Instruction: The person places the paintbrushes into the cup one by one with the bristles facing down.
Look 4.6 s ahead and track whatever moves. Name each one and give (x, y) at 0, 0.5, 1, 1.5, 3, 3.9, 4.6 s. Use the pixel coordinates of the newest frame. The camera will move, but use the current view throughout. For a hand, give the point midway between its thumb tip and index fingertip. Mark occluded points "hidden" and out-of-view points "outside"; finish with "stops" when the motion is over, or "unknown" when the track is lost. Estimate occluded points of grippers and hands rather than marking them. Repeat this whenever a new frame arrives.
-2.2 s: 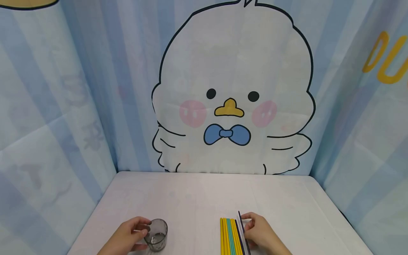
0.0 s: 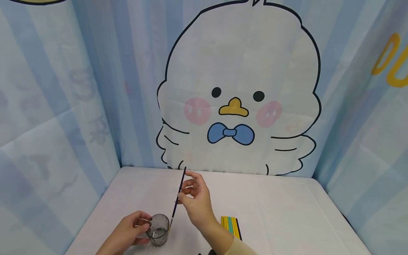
dark blue paintbrush: (177, 199) (166, 199) (158, 209) (155, 212) (147, 215) stops
right hand: (183, 182) (172, 181) (159, 193) (157, 198) (178, 196) (203, 199) (220, 205)

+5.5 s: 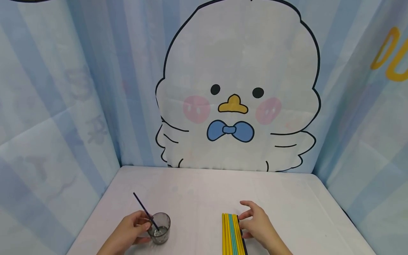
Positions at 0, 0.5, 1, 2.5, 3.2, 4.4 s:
dark blue paintbrush: (243, 239) (243, 239) (244, 240) (245, 239) (243, 234) (219, 221)
right hand: (241, 212) (244, 221) (243, 226) (243, 225) (239, 215) (221, 196)

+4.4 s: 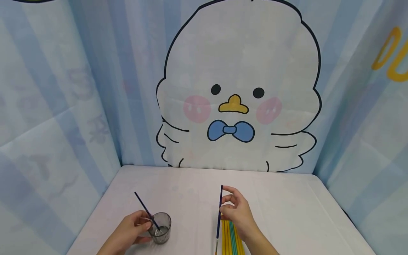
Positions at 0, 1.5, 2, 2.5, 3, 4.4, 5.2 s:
dark blue paintbrush: (219, 220) (178, 195) (173, 198) (167, 205) (157, 207) stops
right hand: (221, 196) (188, 174) (178, 178) (169, 187) (163, 194) (183, 195) (201, 198)

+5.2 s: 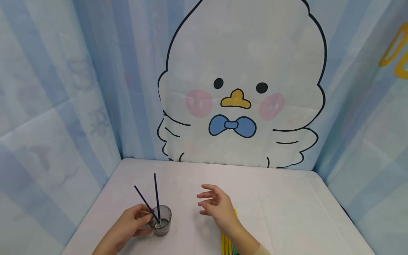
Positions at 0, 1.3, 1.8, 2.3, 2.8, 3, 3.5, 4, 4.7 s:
right hand: (202, 193) (235, 198) (241, 208) (239, 218) (240, 219) (240, 219) (242, 219) (241, 219) (238, 209)

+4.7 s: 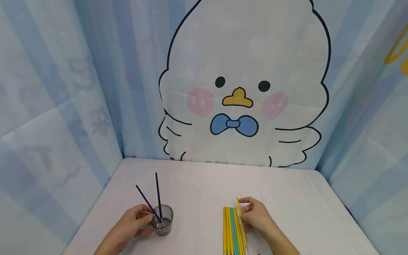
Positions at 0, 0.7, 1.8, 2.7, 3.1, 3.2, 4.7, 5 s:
yellow paintbrush: (242, 228) (225, 213) (186, 189) (171, 196) (166, 200) (165, 200) stops
right hand: (240, 208) (227, 191) (192, 170) (174, 178) (168, 182) (166, 183) (185, 187) (193, 187)

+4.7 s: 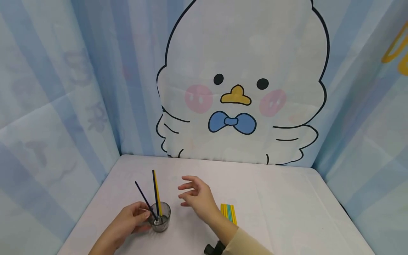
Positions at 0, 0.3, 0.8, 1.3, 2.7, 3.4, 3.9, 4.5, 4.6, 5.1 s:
yellow paintbrush: (236, 224) (236, 224) (236, 224) (236, 224) (236, 224) (241, 234) (241, 234) (246, 235) (247, 235) (242, 231)
right hand: (183, 184) (191, 185) (209, 188) (221, 196) (238, 213) (238, 216) (239, 217) (240, 217) (239, 216) (236, 210)

